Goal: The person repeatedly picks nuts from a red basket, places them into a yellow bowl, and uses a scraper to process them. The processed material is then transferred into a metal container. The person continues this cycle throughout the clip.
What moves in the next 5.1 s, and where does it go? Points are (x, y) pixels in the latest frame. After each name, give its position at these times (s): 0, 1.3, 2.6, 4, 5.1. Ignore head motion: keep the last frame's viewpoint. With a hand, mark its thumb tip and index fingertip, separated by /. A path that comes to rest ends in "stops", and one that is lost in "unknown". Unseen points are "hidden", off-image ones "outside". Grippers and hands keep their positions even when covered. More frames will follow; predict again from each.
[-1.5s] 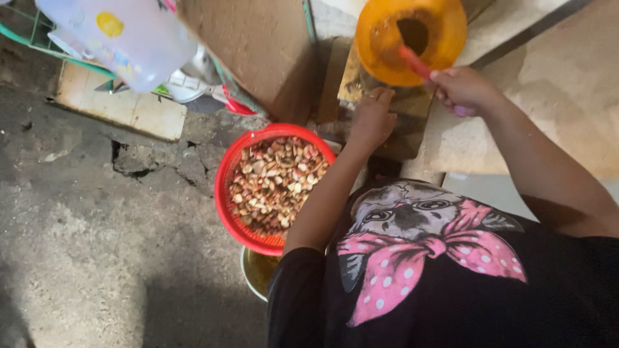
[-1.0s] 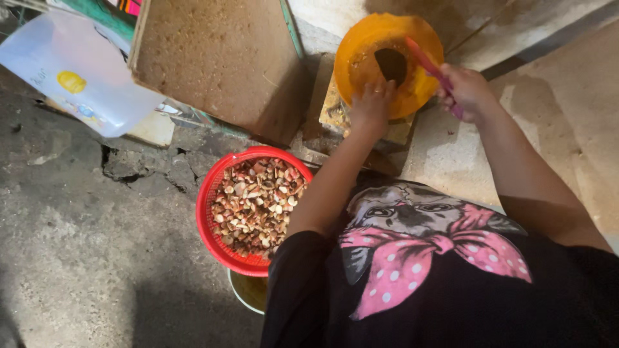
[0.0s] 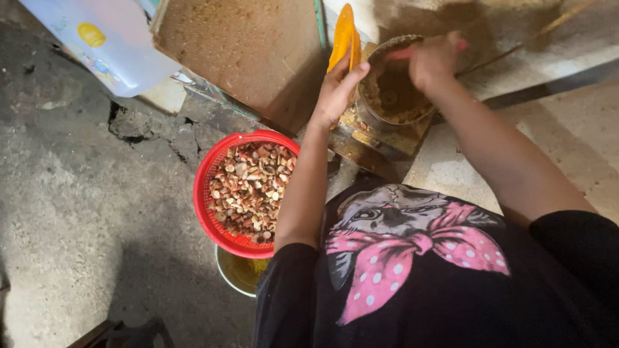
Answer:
orange plastic lid with a hole: (344, 44) (416, 65) (417, 64) (409, 34) (386, 28)
red plastic scoop: (408, 52) (518, 57) (490, 74) (539, 19) (416, 92)
left hand: (365, 67)/(355, 49) (434, 114)/(439, 81) (432, 118)/(438, 81) (424, 74)/(428, 51) (432, 45)/(420, 20)
right hand: (416, 60)/(415, 64) (511, 87)/(526, 64) (496, 101)/(496, 82) (541, 46)/(540, 36) (429, 87)/(431, 84)

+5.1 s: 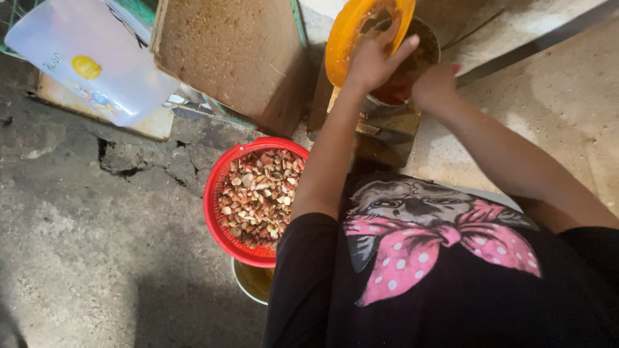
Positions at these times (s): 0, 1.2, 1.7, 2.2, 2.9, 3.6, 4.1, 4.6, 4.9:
orange plastic lid with a hole: (366, 35) (278, 110) (262, 166) (259, 173) (255, 200) stops
red plastic scoop: (404, 89) (386, 87) (426, 39) (422, 30) (395, 39) (387, 68) (408, 78) (385, 95) (379, 64)
left hand: (415, 45)/(398, 21) (298, 133)/(296, 133) (229, 194)/(239, 178) (238, 161)/(221, 162) (376, 129)/(367, 102) (368, 127)/(368, 99) (366, 127)/(370, 101) (373, 144)/(369, 100) (373, 143)/(370, 102)
right hand: (416, 82)/(417, 79) (402, 93)/(398, 85) (424, 59)/(432, 34) (424, 48)/(424, 37) (413, 44)/(411, 46) (416, 60)/(408, 60) (425, 73)/(428, 74) (392, 94)/(401, 97) (389, 68)/(397, 73)

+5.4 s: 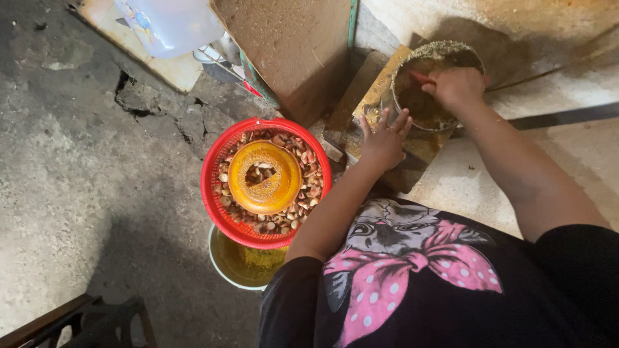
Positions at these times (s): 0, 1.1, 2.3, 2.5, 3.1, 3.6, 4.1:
red plastic scoop: (424, 79) (454, 98) (436, 104) (440, 87) (425, 86) (424, 98) (421, 117)
right hand: (423, 91)/(435, 86) (473, 112)/(477, 109) (440, 107)/(439, 108) (447, 95)/(455, 98) (422, 92)/(426, 89) (425, 100)/(427, 99) (427, 122)/(437, 120)

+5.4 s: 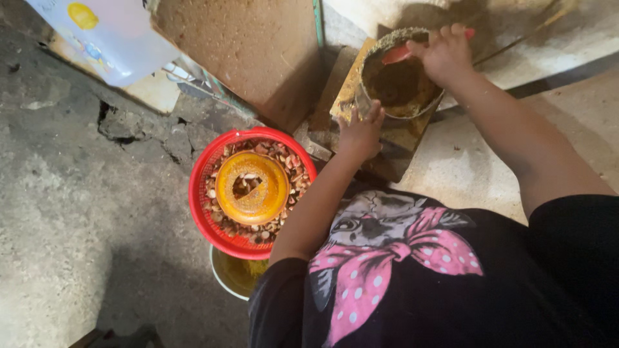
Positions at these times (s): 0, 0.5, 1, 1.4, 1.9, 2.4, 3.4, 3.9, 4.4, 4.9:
red plastic scoop: (404, 52) (420, 79) (399, 106) (405, 101) (439, 47) (414, 72) (473, 96) (410, 95) (396, 80) (410, 84)
left hand: (378, 148)/(382, 107) (379, 148)/(382, 107) (377, 150)/(381, 109) (377, 149)/(380, 110) (286, 174)/(270, 157) (282, 186)/(261, 173) (360, 137)/(374, 135) (365, 149)/(350, 155) (330, 129)/(312, 122) (384, 135)/(352, 89)
right hand: (428, 52)/(416, 46) (449, 79)/(447, 78) (412, 109)/(415, 109) (413, 99)/(412, 97) (449, 72)/(451, 46) (436, 83)/(428, 72) (477, 113)/(470, 108) (427, 103)/(426, 107) (391, 91)/(398, 97) (413, 92)/(414, 97)

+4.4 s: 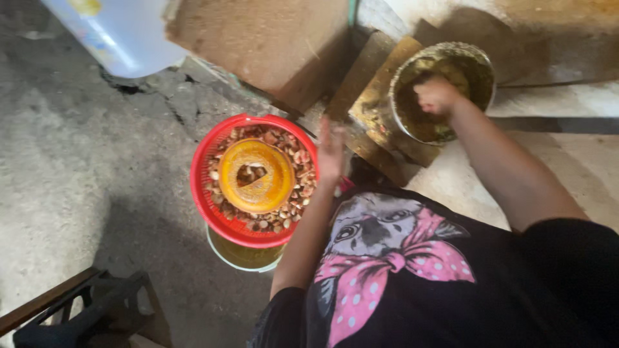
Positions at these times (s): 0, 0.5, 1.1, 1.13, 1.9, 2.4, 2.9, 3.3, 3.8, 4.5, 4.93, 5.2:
red plastic scoop: (422, 81) (437, 90) (409, 113) (409, 112) (424, 106) (446, 98) (470, 90) (470, 89) (403, 91) (197, 216) (243, 183) (298, 149)
clump of yellow ground paste: hidden (425, 89) (435, 90) (434, 88) (415, 101) (426, 98) (443, 86) (441, 92) (359, 109) (185, 264) (218, 255) (218, 255)
left hand: (341, 130)/(324, 117) (397, 147)/(373, 92) (401, 146)/(379, 88) (402, 146)/(379, 88) (405, 146)/(381, 86) (411, 148)/(377, 86) (389, 106)/(396, 105) (399, 102)/(426, 104) (334, 121)/(366, 112) (198, 269)/(214, 245) (194, 248)/(209, 232) (204, 210)/(217, 200)
right hand: (414, 92)/(420, 100) (438, 101)/(438, 106) (410, 124)/(412, 124) (410, 123)/(411, 122) (430, 118)/(432, 119) (457, 107)/(456, 113) (477, 99)/(482, 107) (475, 101)/(480, 104) (410, 100)/(419, 95) (220, 209)/(199, 201) (245, 188)/(244, 183) (312, 165)/(303, 151)

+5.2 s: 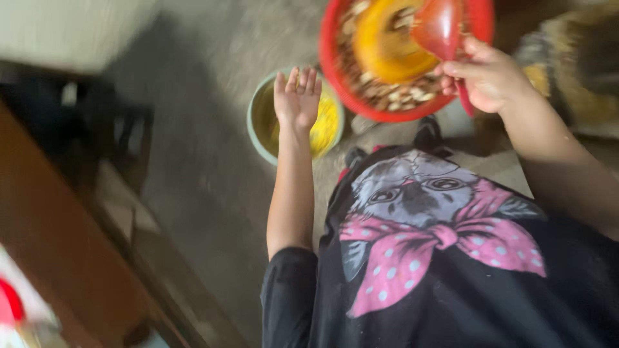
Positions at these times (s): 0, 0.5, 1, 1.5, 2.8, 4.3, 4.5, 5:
red plastic scoop: (445, 39) outside outside (615, 81) hidden hidden hidden (565, 61)
left hand: (278, 73)/(296, 68) (432, 6)/outside (564, 112)/(590, 26) (566, 113)/(576, 18) (571, 112)/(574, 13) (573, 110)/(579, 9) (576, 111)/(584, 9) (546, 109)/(582, 3)
right hand: (450, 65)/(445, 45) outside (612, 76)/(604, 79) (565, 96)/(563, 100) (554, 75)/(550, 79) (513, 60)/(514, 49) (528, 63)/(519, 61) (543, 67)/(549, 63)

